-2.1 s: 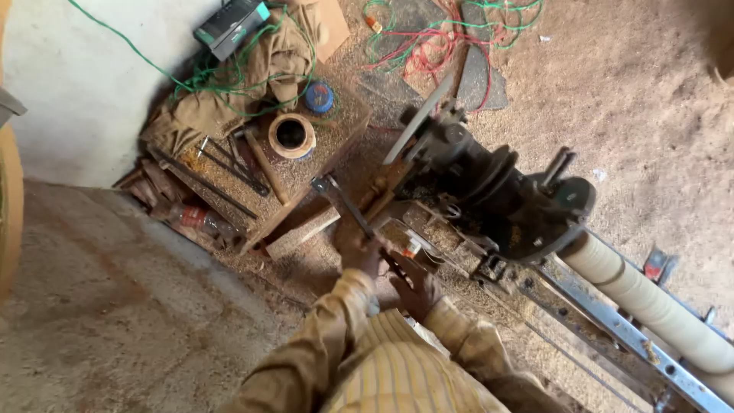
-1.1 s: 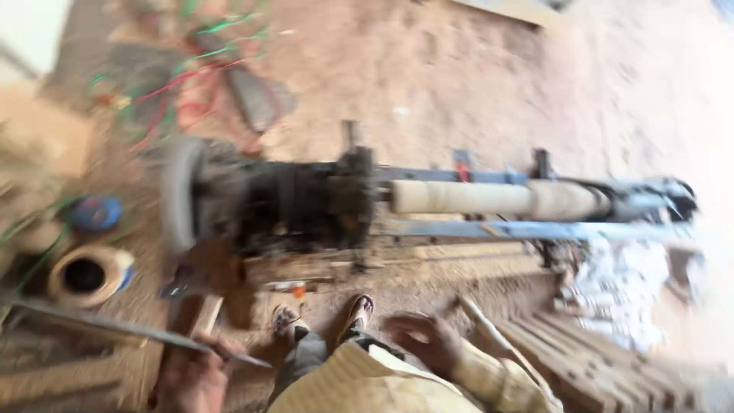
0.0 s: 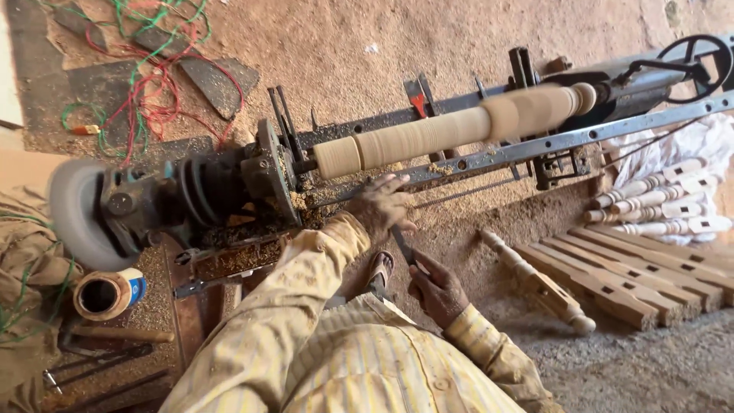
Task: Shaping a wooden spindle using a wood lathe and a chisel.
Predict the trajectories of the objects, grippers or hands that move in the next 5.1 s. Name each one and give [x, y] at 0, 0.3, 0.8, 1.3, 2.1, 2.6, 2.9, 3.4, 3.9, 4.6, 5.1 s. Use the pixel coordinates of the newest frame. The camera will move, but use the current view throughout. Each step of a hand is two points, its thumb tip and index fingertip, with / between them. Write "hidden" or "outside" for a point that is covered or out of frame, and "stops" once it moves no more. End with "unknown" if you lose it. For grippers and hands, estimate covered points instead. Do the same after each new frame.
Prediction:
flat steel chisel: [397, 234] [394, 229] [392, 225] [391, 224] [396, 216] [396, 221] stops
left hand: [413, 229]/[397, 213] [415, 224]/[386, 212] [414, 219]/[385, 214] [412, 206]/[400, 199] [411, 216]/[393, 215] [410, 215]/[392, 213] [417, 212]/[391, 212] [419, 217]/[392, 212] [422, 214]/[401, 206] stops
right hand: [414, 270]/[411, 252] [416, 272]/[409, 244] [415, 270]/[408, 243] [412, 268]/[406, 241] [420, 263]/[414, 235] [414, 268]/[410, 240] [413, 269]/[411, 240] [419, 278]/[417, 248] stops

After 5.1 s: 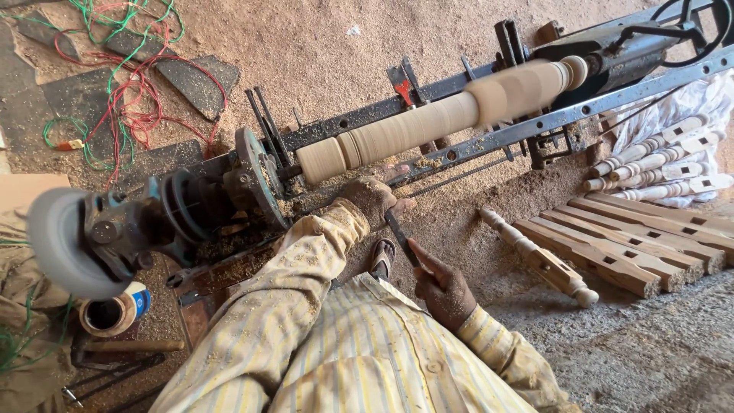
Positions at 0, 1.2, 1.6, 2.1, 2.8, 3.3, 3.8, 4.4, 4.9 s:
flat steel chisel: [390, 218] [392, 215] [393, 215] [398, 213] [395, 207] [346, 234] [168, 306] [170, 267] [179, 253]
left hand: [414, 203]/[394, 208] [413, 203]/[394, 207] [411, 201]/[408, 192] [417, 200]/[411, 180] [410, 197]/[406, 181] [289, 243]/[262, 201] [162, 312]/[145, 291] [172, 268]/[165, 256] [186, 258]/[182, 248]
right hand: [414, 275]/[409, 242] [423, 272]/[415, 238] [418, 274]/[412, 241] [417, 274]/[414, 241] [418, 264]/[413, 232] [385, 275]/[360, 268] [323, 326]/[305, 299] [446, 260]/[429, 245] [457, 245]/[441, 231]

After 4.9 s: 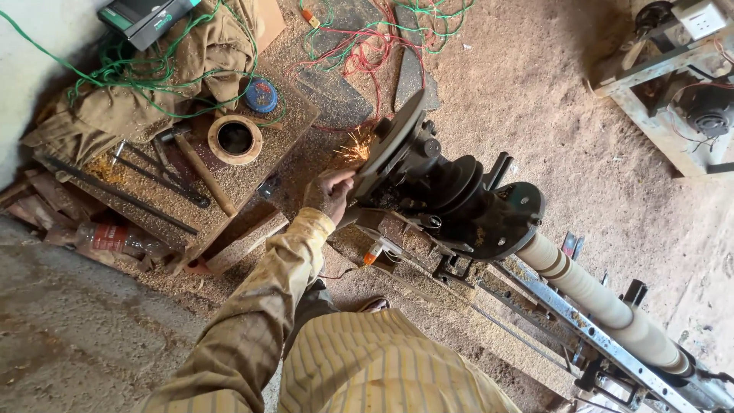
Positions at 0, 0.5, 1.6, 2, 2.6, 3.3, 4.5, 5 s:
flat steel chisel: [350, 173] [346, 170] [362, 262] [414, 278] [401, 241] [380, 222] [374, 220] [372, 218]
left hand: [350, 181]/[355, 173] [343, 182]/[352, 170] [359, 227]/[363, 196] [418, 245]/[428, 214] [412, 212]/[415, 204] [384, 171]/[382, 183] [372, 165]/[375, 174] [369, 164]/[372, 172]
right hand: [487, 377]/[479, 353] [475, 382]/[467, 360] [421, 350]/[417, 337] [415, 320]/[406, 290] [393, 290]/[381, 284] [382, 267]/[372, 267] stops

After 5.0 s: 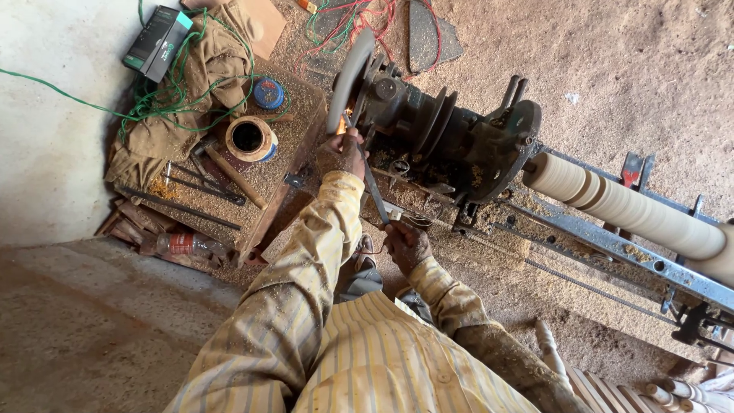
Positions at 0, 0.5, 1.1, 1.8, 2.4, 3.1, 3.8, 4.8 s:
flat steel chisel: [370, 181] [369, 179] [368, 180] [367, 182] [368, 183] [368, 189] [247, 159] [508, 206]
left hand: [353, 128]/[360, 135] [352, 128]/[359, 140] [361, 129]/[360, 136] [357, 129]/[357, 133] [358, 129]/[359, 140] [352, 132]/[355, 143] [276, 169]/[283, 168] [467, 273]/[483, 265]
right hand: [388, 227]/[380, 230] [387, 228]/[379, 230] [388, 225]/[377, 231] [385, 225]/[371, 235] [386, 226]/[376, 237] [389, 227]/[378, 240] [428, 302]/[425, 281] [491, 240]/[470, 227]

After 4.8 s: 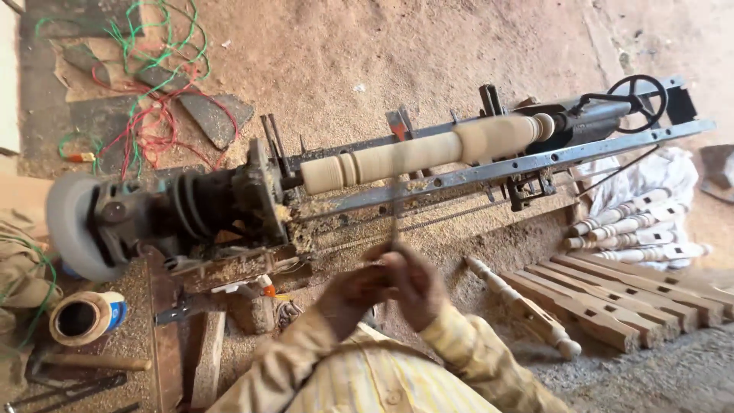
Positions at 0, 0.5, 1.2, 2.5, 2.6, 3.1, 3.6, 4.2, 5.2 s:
flat steel chisel: [396, 220] [447, 250] [433, 230] stops
left hand: [388, 293]/[399, 279] [447, 260]/[468, 218] [458, 230]/[430, 217] [447, 224]/[420, 215] [447, 223]/[421, 213] [444, 229]/[424, 213] [445, 222]/[418, 214] [449, 228]/[420, 216] [450, 224]/[426, 210]
right hand: [392, 258]/[373, 253] [462, 284]/[452, 266] [438, 284]/[440, 255] [437, 279]/[437, 252] [436, 279]/[439, 252] [440, 278]/[442, 251] [452, 281]/[445, 246] [439, 279]/[441, 253] [437, 283]/[441, 252]

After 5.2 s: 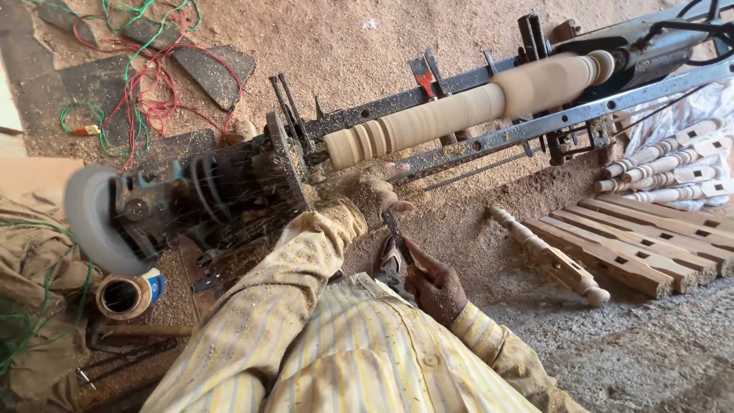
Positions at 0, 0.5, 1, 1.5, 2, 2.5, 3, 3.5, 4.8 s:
right hand: [410, 277]/[407, 242] [422, 265]/[408, 235] [412, 267]/[405, 238] [406, 266]/[404, 236] [413, 272]/[408, 239] [421, 259]/[408, 232] [415, 264]/[405, 236] stops

